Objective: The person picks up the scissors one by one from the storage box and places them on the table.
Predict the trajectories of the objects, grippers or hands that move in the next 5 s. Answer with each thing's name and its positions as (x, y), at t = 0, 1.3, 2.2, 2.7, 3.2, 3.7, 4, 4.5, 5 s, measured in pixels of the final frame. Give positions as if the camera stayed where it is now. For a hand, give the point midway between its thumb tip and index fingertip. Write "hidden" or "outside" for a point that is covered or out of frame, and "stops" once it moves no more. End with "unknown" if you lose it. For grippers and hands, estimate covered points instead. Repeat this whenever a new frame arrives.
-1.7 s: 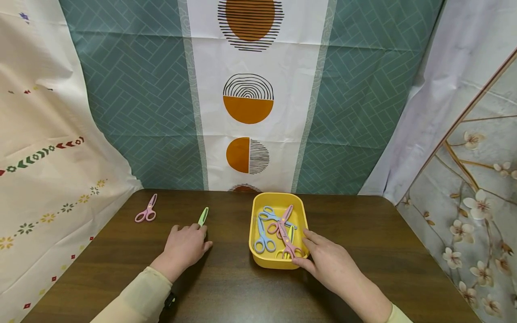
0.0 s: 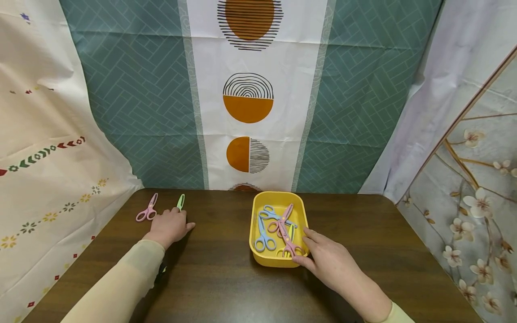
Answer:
left hand: (184, 223) (176, 219) (178, 218) (191, 209) (212, 209) (232, 216) (243, 219) (263, 227) (276, 234)

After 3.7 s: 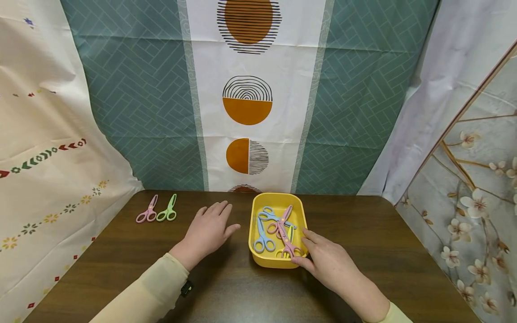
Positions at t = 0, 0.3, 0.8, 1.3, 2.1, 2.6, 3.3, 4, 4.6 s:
left hand: (232, 217) (243, 220) (262, 228) (275, 234) (284, 239) (279, 243) (278, 245) (279, 245) (270, 240)

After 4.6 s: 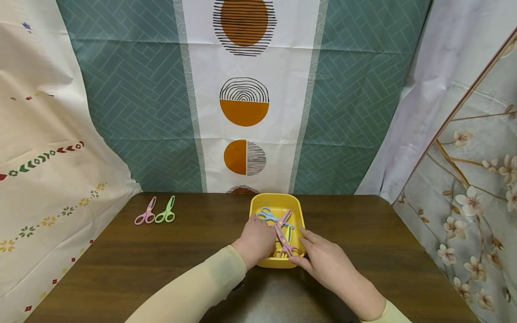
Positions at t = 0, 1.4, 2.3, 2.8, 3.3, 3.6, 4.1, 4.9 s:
blue scissors: hidden hidden hidden hidden hidden hidden (258, 211) (247, 209)
left hand: (268, 241) (271, 240) (274, 238) (267, 241) (264, 238) (263, 234) (259, 228) (250, 225)

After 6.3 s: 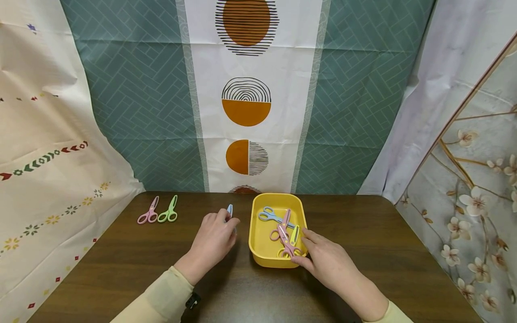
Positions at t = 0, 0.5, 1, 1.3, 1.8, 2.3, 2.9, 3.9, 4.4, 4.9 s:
blue scissors: (229, 214) (226, 219) (224, 221) (224, 225) (224, 226) (223, 227) (222, 230) (217, 223) (213, 217) (207, 211)
left hand: (233, 228) (229, 232) (226, 236) (225, 240) (224, 244) (224, 248) (227, 255) (224, 246) (219, 239) (214, 231)

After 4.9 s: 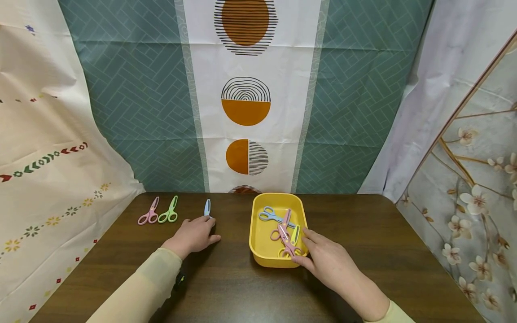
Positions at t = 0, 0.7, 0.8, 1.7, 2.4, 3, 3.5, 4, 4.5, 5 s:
blue scissors: (207, 211) (201, 207) (200, 206) (195, 204) (192, 203) stops
left hand: (215, 231) (207, 225) (206, 225) (202, 224) (198, 225) (197, 225) (196, 224) (197, 219) (204, 214) (211, 211)

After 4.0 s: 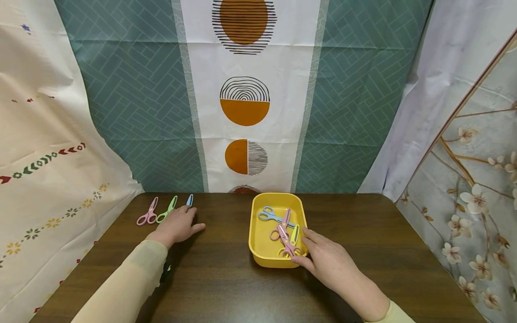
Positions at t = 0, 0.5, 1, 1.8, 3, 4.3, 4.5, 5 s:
left hand: (197, 220) (203, 214) (210, 212) (235, 218) (274, 236) (290, 251) stops

